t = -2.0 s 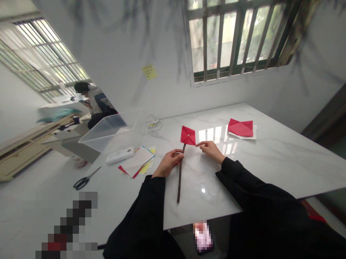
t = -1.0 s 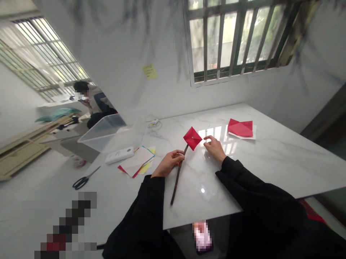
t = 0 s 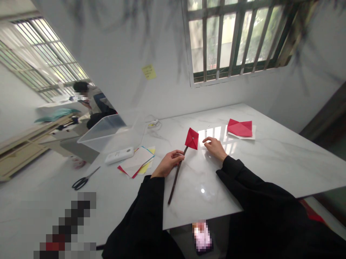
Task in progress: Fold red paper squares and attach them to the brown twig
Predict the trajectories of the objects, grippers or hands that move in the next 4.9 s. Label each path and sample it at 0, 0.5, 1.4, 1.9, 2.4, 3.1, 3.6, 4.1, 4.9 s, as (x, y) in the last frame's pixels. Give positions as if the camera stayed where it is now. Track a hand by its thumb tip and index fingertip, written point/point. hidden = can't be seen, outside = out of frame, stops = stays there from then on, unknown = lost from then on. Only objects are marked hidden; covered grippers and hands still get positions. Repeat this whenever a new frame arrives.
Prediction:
brown twig: (176, 175) (175, 175) (192, 163) (193, 169) (193, 174) (196, 179) (195, 183) stops
red paper square: (192, 139) (195, 139) (171, 133) (167, 141) (170, 143) (181, 142) stops
small white pin: (193, 138) (196, 139) (171, 133) (167, 141) (170, 143) (182, 142) stops
left hand: (186, 157)/(184, 154) (186, 159)/(185, 156) (178, 148)/(179, 148) (169, 146)/(166, 145) (169, 145)/(168, 144) (180, 140)/(181, 142) (180, 141)/(181, 143) stops
right hand: (206, 144)/(203, 143) (210, 143)/(206, 148) (187, 160)/(187, 166) (187, 167)/(188, 173) (186, 158)/(184, 164) (187, 141)/(186, 143) (186, 144)/(187, 145) stops

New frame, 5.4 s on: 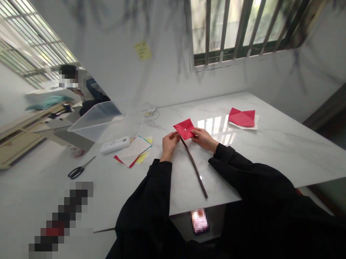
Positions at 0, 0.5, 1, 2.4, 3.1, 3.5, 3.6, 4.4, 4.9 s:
red paper square: (185, 129) (184, 132) (184, 133) (184, 134) (184, 135) stops
left hand: (181, 133)/(179, 132) (183, 133)/(182, 132) (183, 134)/(181, 132) (185, 134)/(183, 132) (186, 135)/(183, 133) (185, 135)/(182, 134) (185, 136)/(182, 134) (176, 136)/(172, 129) (178, 132)/(172, 127)
right hand: (190, 131)/(191, 131) (189, 132)/(190, 134) (189, 132)/(191, 128) (187, 137)/(185, 136) (187, 136)/(185, 137) (187, 137)/(185, 138) (187, 137)/(185, 138) (205, 128)/(201, 127) (202, 124)/(200, 124)

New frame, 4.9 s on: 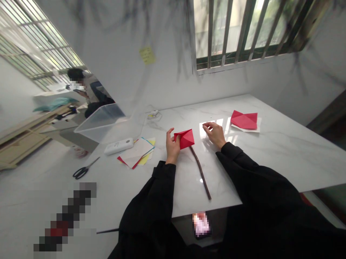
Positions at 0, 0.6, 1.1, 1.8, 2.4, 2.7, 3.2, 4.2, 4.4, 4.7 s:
red paper square: (185, 139) (186, 141) (190, 136) (186, 132) (190, 133) (189, 133) (185, 135) (142, 139) (141, 151) (133, 154)
left hand: (180, 134)/(174, 129) (179, 134)/(178, 132) (192, 142)/(173, 126) (180, 136)/(181, 134) (186, 140)/(184, 130) (180, 136)/(177, 130) (174, 135)/(171, 130) (149, 142)/(152, 132) (155, 152)/(157, 144) (154, 150)/(150, 145)
right hand: (204, 126)/(202, 126) (189, 145)/(190, 125) (197, 133)/(196, 129) (200, 132)/(195, 130) (198, 130)/(195, 124) (199, 127)/(197, 124) (194, 135)/(192, 129) (193, 142)/(189, 135) stops

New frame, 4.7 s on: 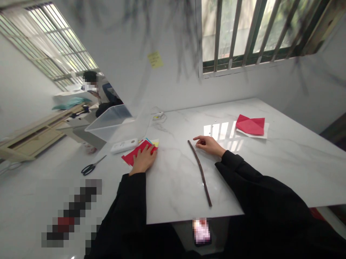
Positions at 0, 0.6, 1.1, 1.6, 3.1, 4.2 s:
red paper square: (251, 125) (251, 125) (251, 125) (251, 125) (189, 133) (191, 140)
left hand: (158, 151)/(155, 146) (158, 144)/(157, 141) (184, 133)/(181, 144) (178, 134)/(174, 145) (184, 135)/(186, 135) (185, 136)/(183, 132)
right hand: (198, 146)/(193, 141) (198, 146)/(193, 141) (198, 144)/(193, 142) (214, 125)/(213, 120) (186, 142)/(181, 141) (192, 139)/(192, 144)

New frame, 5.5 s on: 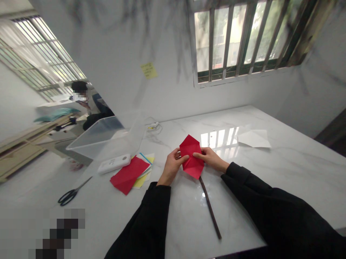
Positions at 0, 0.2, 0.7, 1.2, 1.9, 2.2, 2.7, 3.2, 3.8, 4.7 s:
red paper square: (192, 156) (192, 157) (192, 157) (192, 157) (198, 145) stops
left hand: (190, 156)/(186, 149) (190, 156)/(186, 149) (189, 154)/(190, 153) (190, 155)/(191, 154) (193, 158)/(192, 152) (192, 155)/(191, 155) (194, 156)/(185, 142) (193, 155)/(189, 155) (191, 155)/(185, 149) (189, 152)/(184, 148)
right hand: (193, 154)/(191, 155) (193, 155)/(191, 155) (193, 155)/(192, 156) (192, 156)/(193, 158) (198, 145)/(198, 147) stops

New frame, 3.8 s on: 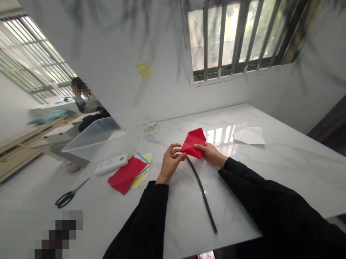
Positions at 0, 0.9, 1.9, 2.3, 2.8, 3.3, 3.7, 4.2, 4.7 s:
red paper square: (194, 144) (193, 144) (191, 147) (188, 147) (186, 147) (177, 145) stops
left hand: (187, 153)/(182, 148) (185, 151)/(181, 147) (193, 155)/(191, 151) (189, 152)/(187, 149) (188, 152)/(187, 151) (181, 148)/(179, 149) stops
right hand: (194, 145)/(193, 146) (193, 146)/(193, 147) (191, 148)/(196, 153) (189, 150)/(191, 155) (188, 155)/(189, 158) (187, 154)/(191, 161) (188, 153)/(191, 161) (187, 155)/(191, 160) (187, 157)/(191, 162)

